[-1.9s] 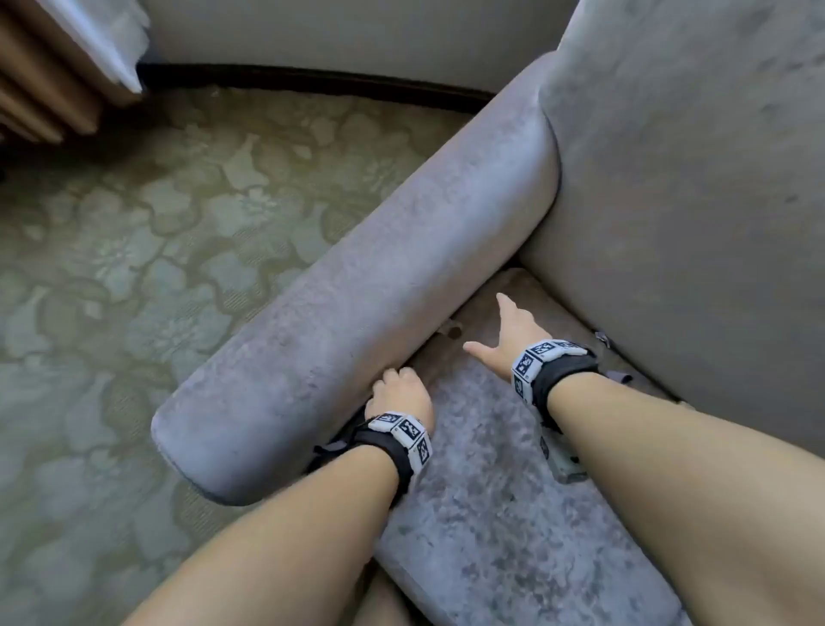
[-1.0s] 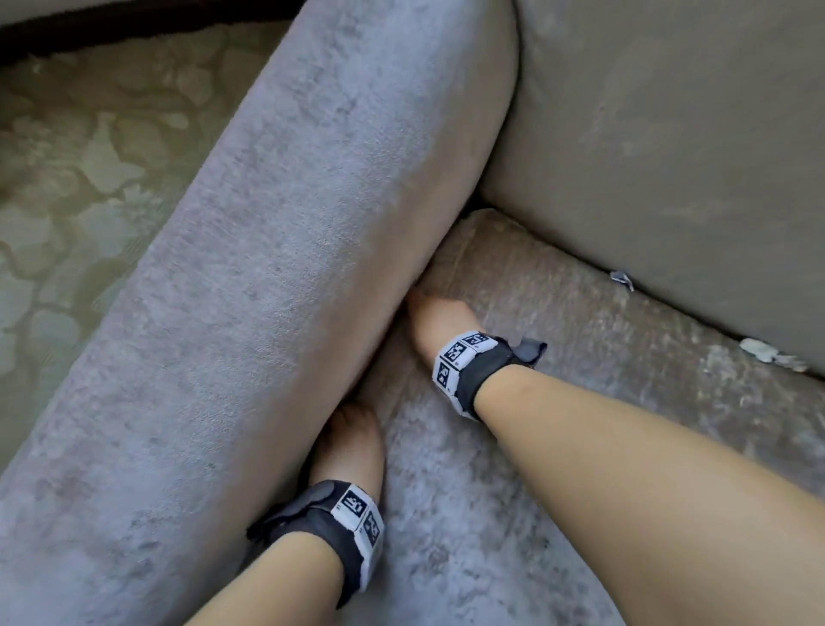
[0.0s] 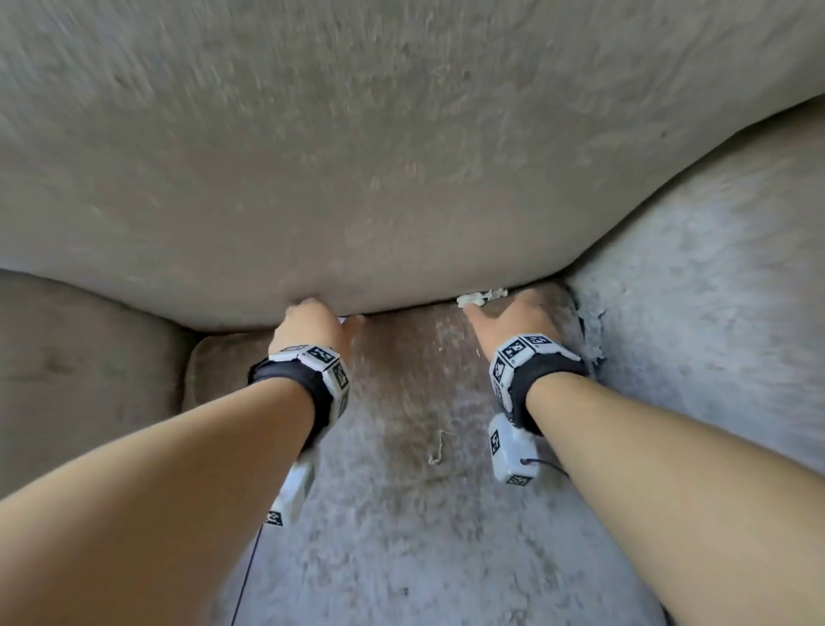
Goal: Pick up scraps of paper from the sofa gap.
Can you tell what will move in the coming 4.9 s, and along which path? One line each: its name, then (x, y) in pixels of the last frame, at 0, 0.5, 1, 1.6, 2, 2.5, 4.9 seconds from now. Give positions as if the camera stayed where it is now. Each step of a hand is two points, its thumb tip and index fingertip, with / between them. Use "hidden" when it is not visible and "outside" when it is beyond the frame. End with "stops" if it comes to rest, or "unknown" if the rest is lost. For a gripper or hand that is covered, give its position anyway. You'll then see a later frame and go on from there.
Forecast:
ragged gray paper scrap: (592, 333) (592, 333) (592, 333) (592, 333) (590, 361) hidden hidden
lilac and yellow paper scrap: hidden hidden (616, 427) (616, 427) (606, 418) (597, 423) hidden
left hand: (359, 313)/(330, 331) (364, 336)/(338, 324) (389, 339)/(383, 346) (581, 348)/(536, 362) (606, 372)/(578, 325) (584, 338)/(575, 332) outside
right hand: (468, 303)/(514, 308) (482, 292)/(502, 294) (522, 343)/(510, 343) (634, 442)/(640, 482) (616, 399)/(614, 412) (602, 421)/(596, 420) unknown

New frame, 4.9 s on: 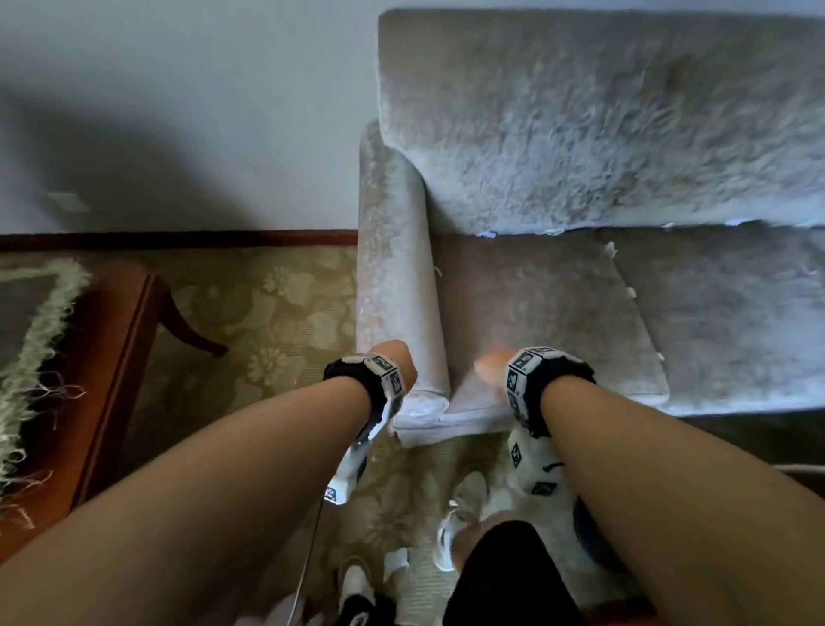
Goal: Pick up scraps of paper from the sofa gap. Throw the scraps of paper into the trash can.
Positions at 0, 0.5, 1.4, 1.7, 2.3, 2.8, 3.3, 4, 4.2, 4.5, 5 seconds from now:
left hand: (386, 383)/(381, 391) (461, 321)/(458, 325) (462, 321)/(445, 324) (460, 324)/(437, 322) (443, 314)/(446, 321) (497, 277)/(500, 280) (529, 271)/(522, 290) (591, 320)/(583, 326) (643, 352)/(629, 358) (708, 439)/(686, 438) (767, 536)/(749, 527)
right hand: (503, 389)/(500, 366) (507, 312)/(503, 321) (483, 286)/(493, 301) (480, 299)/(496, 305) (480, 298)/(490, 310) (518, 269)/(533, 282) (544, 273)/(557, 289) (628, 317)/(614, 333) (667, 359)/(645, 373) (723, 454)/(692, 463) (771, 554)/(754, 551)

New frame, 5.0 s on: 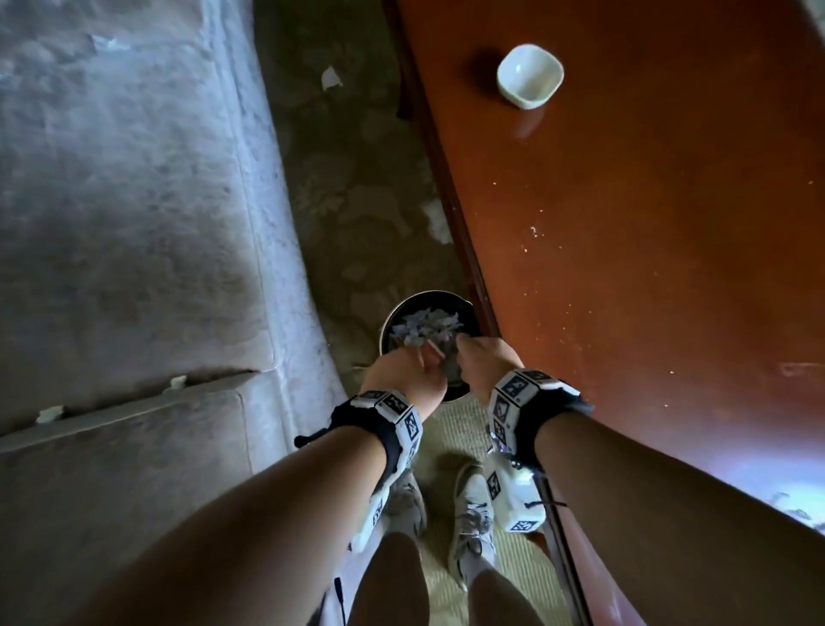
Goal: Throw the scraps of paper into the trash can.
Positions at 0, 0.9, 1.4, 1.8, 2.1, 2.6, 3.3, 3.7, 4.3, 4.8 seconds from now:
silver coin: hidden hidden hidden hidden hidden hidden hidden (458, 273) (494, 166) (522, 82)
left hand: (432, 350)/(426, 381) (444, 330)/(420, 311) (445, 332)/(434, 319) (434, 335)/(436, 316) (424, 324)/(429, 306) (425, 328)/(435, 302) (434, 310)/(435, 290) (428, 272)/(432, 252) (414, 174)/(424, 159) (421, 183)/(428, 165)
right hand: (452, 336)/(455, 376) (453, 333)/(459, 322) (456, 329)/(457, 319) (458, 331)/(449, 316) (469, 327)/(450, 299) (468, 325)/(445, 306) (469, 307)/(449, 300) (462, 256)/(464, 255) (536, 74)/(526, 92) (497, 120)/(494, 116)

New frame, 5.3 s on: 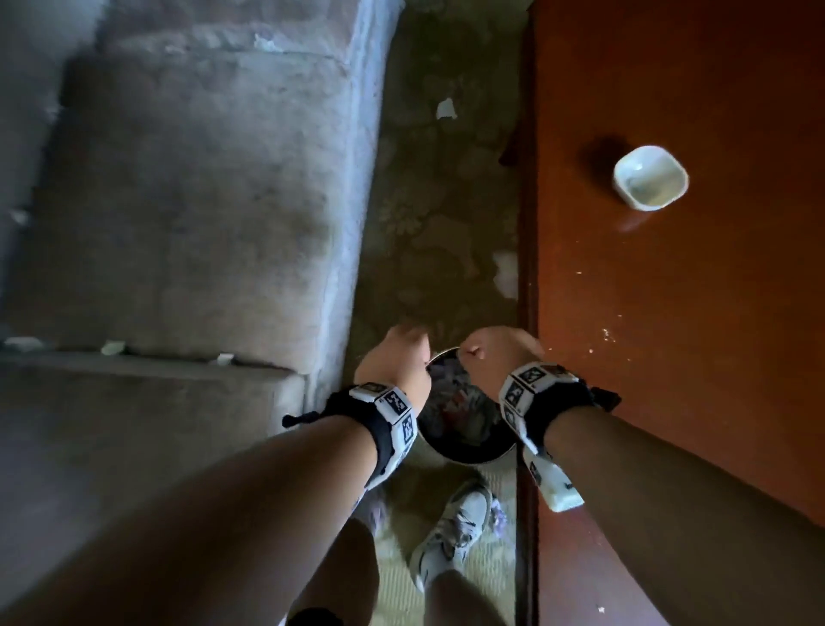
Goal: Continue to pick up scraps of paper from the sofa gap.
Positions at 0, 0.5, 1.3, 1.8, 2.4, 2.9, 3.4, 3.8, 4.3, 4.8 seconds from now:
left hand: (413, 359)/(425, 353) (128, 522)/(146, 504) outside outside outside outside outside outside outside outside
right hand: (462, 351)/(462, 363) (159, 469)/(175, 472) outside outside outside outside outside (16, 334)/(17, 346) (45, 343)/(10, 344) (80, 345)/(63, 346)

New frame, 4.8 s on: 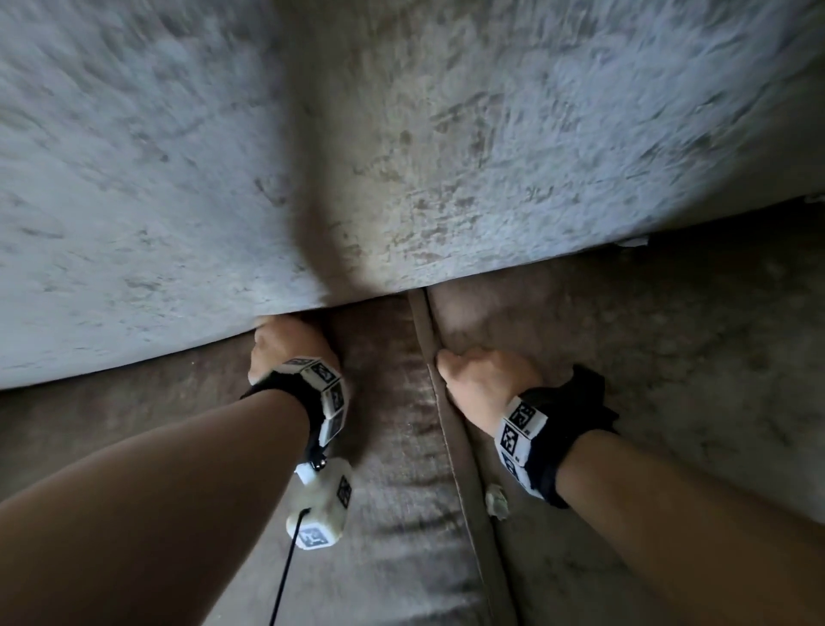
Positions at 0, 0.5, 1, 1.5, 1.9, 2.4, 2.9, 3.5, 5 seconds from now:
crumpled lilac paper scrap: outside outside outside outside outside outside outside (792, 195) hidden
left hand: (313, 336)/(290, 340) (303, 362)/(295, 372) (397, 469)/(370, 484) outside outside (544, 515)/(533, 523) (636, 301)/(604, 302) (619, 247)/(579, 241) (738, 359)/(707, 362)
right hand: (475, 419)/(467, 399) (497, 419)/(482, 409) (506, 525)/(487, 484) (583, 517)/(579, 501) (604, 521)/(603, 514) (749, 427)/(738, 417) outside (786, 190)/(824, 180) outside

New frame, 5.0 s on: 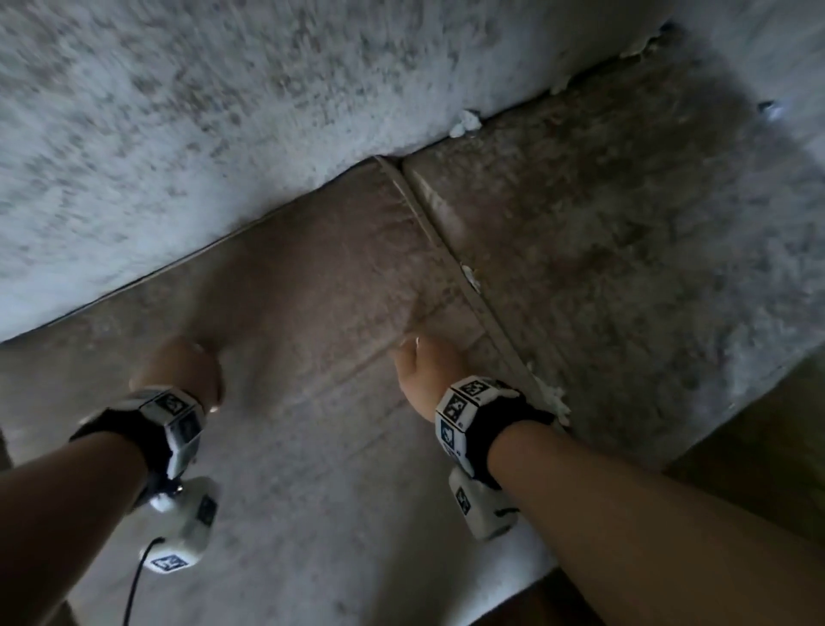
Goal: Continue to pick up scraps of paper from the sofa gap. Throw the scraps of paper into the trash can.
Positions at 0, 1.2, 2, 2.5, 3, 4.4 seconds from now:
ragged white paper scrap: (550, 398) hidden (497, 341) outside outside outside
left hand: (232, 355)/(230, 362) (475, 275)/(462, 256) (449, 299)/(445, 305) outside outside outside
right hand: (407, 342)/(409, 371) (562, 411)/(515, 367) (492, 332)/(489, 337) outside outside outside

